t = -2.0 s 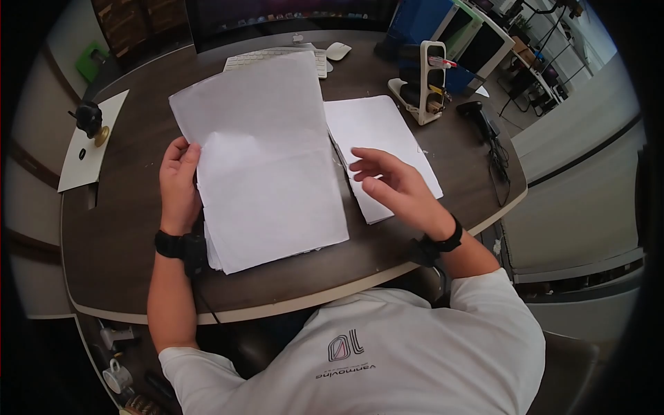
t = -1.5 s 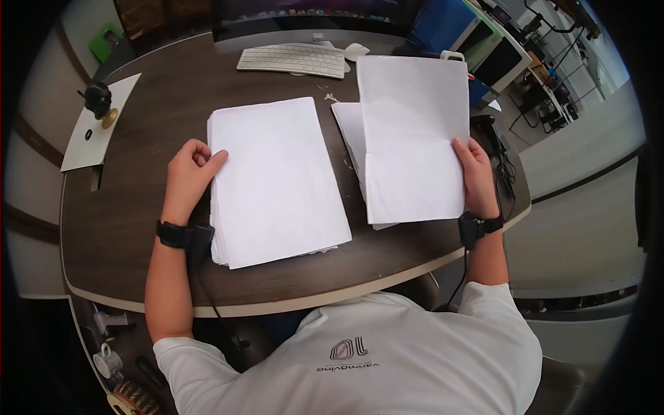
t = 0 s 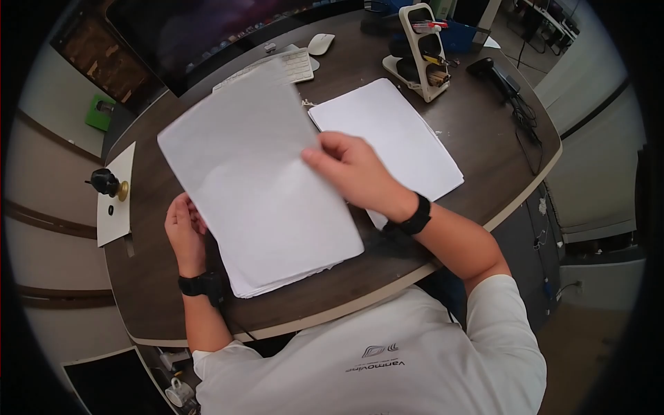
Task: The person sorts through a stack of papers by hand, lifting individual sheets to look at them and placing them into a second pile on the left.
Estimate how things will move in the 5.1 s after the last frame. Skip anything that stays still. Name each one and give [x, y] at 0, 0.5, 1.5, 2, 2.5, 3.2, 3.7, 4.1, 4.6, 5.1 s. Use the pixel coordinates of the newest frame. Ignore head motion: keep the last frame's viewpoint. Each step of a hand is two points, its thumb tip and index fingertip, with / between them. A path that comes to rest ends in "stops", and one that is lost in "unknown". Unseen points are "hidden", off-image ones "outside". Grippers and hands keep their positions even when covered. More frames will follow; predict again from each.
blank white paper sheet: [259, 176] [399, 141] [386, 139] hidden hidden hidden hidden hidden hidden hidden
blank white paper sheet: hidden [264, 204] [271, 189] [393, 140] [385, 150] [398, 153] hidden hidden hidden hidden
blank white paper sheet: hidden hidden hidden [269, 203] [261, 206] [314, 169] [392, 150] [389, 150] [411, 148] [409, 142]
left hand: [187, 197]/[194, 196] [212, 197]/[207, 204] [203, 202]/[204, 190] [218, 201]/[208, 200] [211, 200]/[208, 202] [236, 140]/[245, 134] [345, 136]/[343, 142] [344, 134]/[337, 140] [393, 174]/[347, 153] [357, 202]/[330, 163]
right hand: [313, 153]/[317, 158] [430, 110]/[426, 118] [315, 172]/[319, 174] [426, 112]/[423, 119] [419, 124]/[424, 125] [432, 121]/[431, 118] [439, 106]/[434, 122] [427, 127]/[429, 117] [452, 141]/[451, 134] [442, 138]/[443, 130]

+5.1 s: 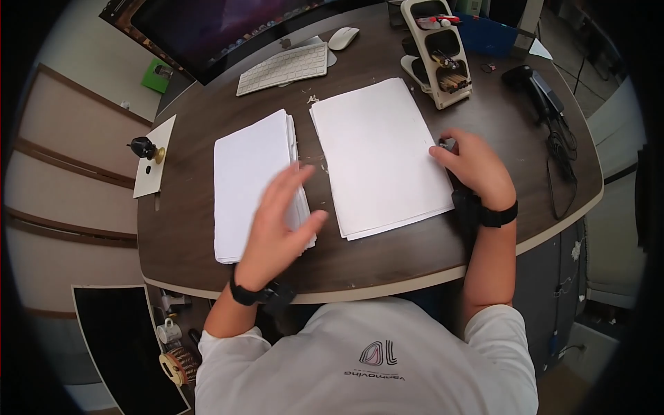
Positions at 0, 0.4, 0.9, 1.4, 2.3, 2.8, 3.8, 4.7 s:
blank white paper sheet: [252, 181] [241, 194] [271, 162] [378, 146] [352, 153] [352, 153] hidden hidden
sheet with two handwritten columns: hidden hidden hidden [249, 190] [249, 190] [253, 192] [382, 150] [343, 148]
left hand: [309, 206]/[293, 165] [217, 200]/[213, 199] [208, 173]/[212, 167] [329, 155]/[328, 158] [220, 164]/[218, 167] [217, 170]/[216, 173] [224, 173]/[218, 167] [209, 169]/[210, 167]
right hand: [434, 153]/[444, 144] [428, 149]/[441, 141] [417, 122]/[414, 128] [425, 130]/[429, 143] [361, 170]/[371, 169] [284, 204]/[296, 199] [428, 144]/[430, 147] [283, 220]/[301, 195]

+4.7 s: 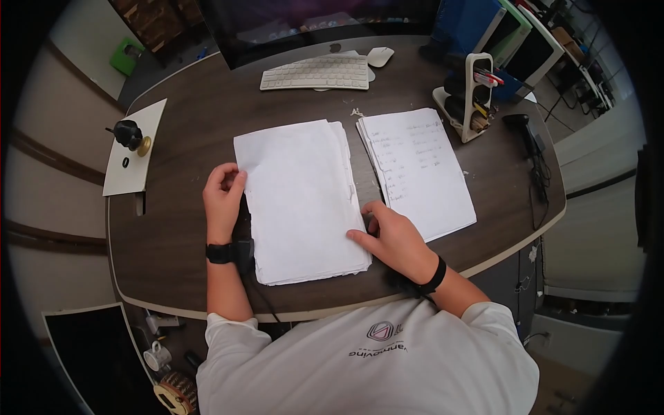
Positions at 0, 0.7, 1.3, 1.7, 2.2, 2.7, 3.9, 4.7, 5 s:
blank white paper sheet: [300, 201] [387, 164] [418, 174] [421, 170] [421, 170] hidden hidden hidden hidden
sheet with small dark scribbles: hidden [317, 206] [317, 206] [321, 201] [390, 169] [421, 167] [422, 170] hidden hidden
sheet with blue drawing: hidden hidden hidden hidden [302, 207] [306, 202] [305, 187] [419, 175] [417, 178]
left hand: [241, 172]/[239, 169] [244, 171]/[244, 172] [257, 177]/[246, 178] [257, 175]/[246, 180] [257, 177]/[247, 178] [256, 178]/[247, 182] [243, 171]/[246, 171] [258, 179]/[248, 173] [258, 179]/[246, 173]
right hand: [354, 236]/[366, 210] [442, 175]/[440, 172] [461, 171]/[463, 167] [377, 219]/[389, 213] [449, 186]/[442, 185] [472, 180]/[467, 180] [370, 222]/[372, 211] [469, 185]/[467, 179] [469, 187]/[475, 177]

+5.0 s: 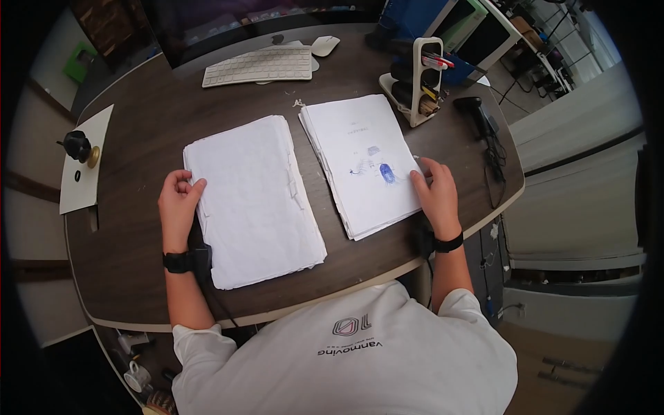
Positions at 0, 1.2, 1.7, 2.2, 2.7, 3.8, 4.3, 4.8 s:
blank white paper sheet: [253, 201] [369, 149] [366, 161] [363, 161] [363, 161] hidden hidden hidden
sheet with blue and black scribbles: hidden [253, 202] [253, 202] [245, 200] [241, 188] [370, 164] [375, 160] [367, 162]
left hand: [201, 181]/[190, 175] [196, 175]/[189, 178] [202, 181]/[192, 186] [193, 178]/[191, 170] [177, 188]/[178, 163] [203, 181]/[190, 183] stops
right hand: [420, 171]/[426, 160] [412, 143]/[407, 142] [409, 147]/[409, 145] [389, 188]/[396, 168] [298, 220]/[303, 198] [414, 154]/[412, 155] [424, 147]/[418, 147] [408, 156]/[406, 156]

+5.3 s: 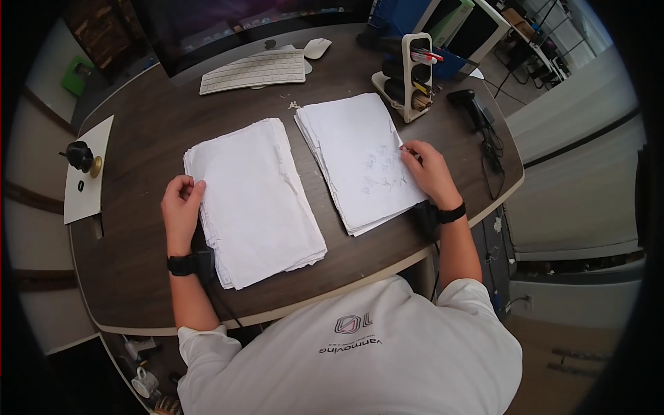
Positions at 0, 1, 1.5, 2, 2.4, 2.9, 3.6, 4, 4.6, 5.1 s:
blank white paper sheet: [254, 202] [362, 159] [360, 158] [360, 158] hidden hidden hidden hidden hidden hidden
sheet with dense notes: hidden [252, 201] [250, 200] [241, 193] [350, 153] [365, 160] stops
papers with large red Chinese characters: hidden hidden hidden hidden [253, 201] [253, 201] [253, 201] [255, 202] [262, 194] [405, 134]
left hand: [201, 182]/[194, 186] [207, 185]/[192, 185] [201, 184]/[194, 182] [189, 191]/[190, 169] [196, 179]/[189, 179] [207, 188]/[191, 183] [206, 188]/[193, 190] [202, 186]/[194, 192] [201, 185]/[194, 188] [207, 187]/[191, 177]
right hand: [406, 153]/[406, 146] [396, 141]/[397, 137] [384, 162]/[388, 146] [282, 191]/[291, 160] [392, 130]/[387, 128] [393, 136]/[393, 128] [395, 138]/[397, 119] [292, 201]/[312, 190] [309, 190]/[312, 182] [437, 139]/[431, 131]

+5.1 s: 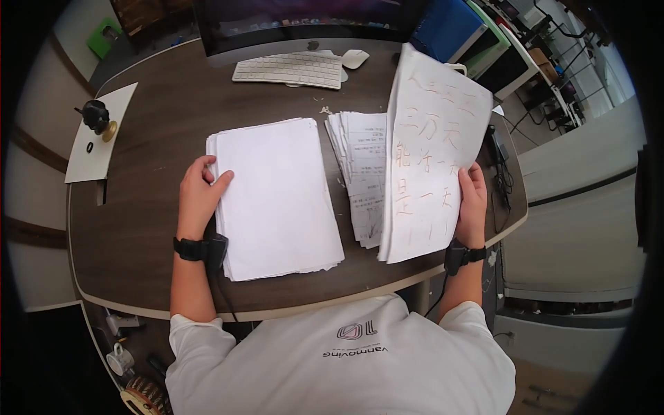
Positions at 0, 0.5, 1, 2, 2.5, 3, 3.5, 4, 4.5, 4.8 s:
papers with large red Chinese characters: [432, 158] [392, 175] [392, 172] hidden hidden hidden hidden hidden hidden hidden
thin bunch of blank white papers: [277, 197] [277, 197] [277, 197] [394, 160] [391, 175] [389, 169] [389, 169] hidden hidden hidden
blank white paper sheet: hidden hidden hidden [275, 197] [275, 197] [275, 197] [282, 195] [404, 159] [390, 178] [387, 177]
left hand: [227, 175]/[213, 161] [227, 175]/[213, 160] [215, 168]/[212, 159] [227, 174]/[213, 159] [227, 174]/[214, 159] [223, 172]/[214, 159] [219, 169]/[212, 158] [226, 175]/[212, 177] [222, 172]/[212, 175] [215, 164]/[211, 162]
right hand: [460, 168]/[455, 159] [433, 167]/[434, 161] [311, 202]/[332, 197] [439, 167]/[436, 156] [431, 165]/[430, 152] [368, 193]/[379, 184] [336, 197]/[342, 197] [444, 161]/[439, 164] [430, 180]/[436, 172] [436, 217]/[446, 193]

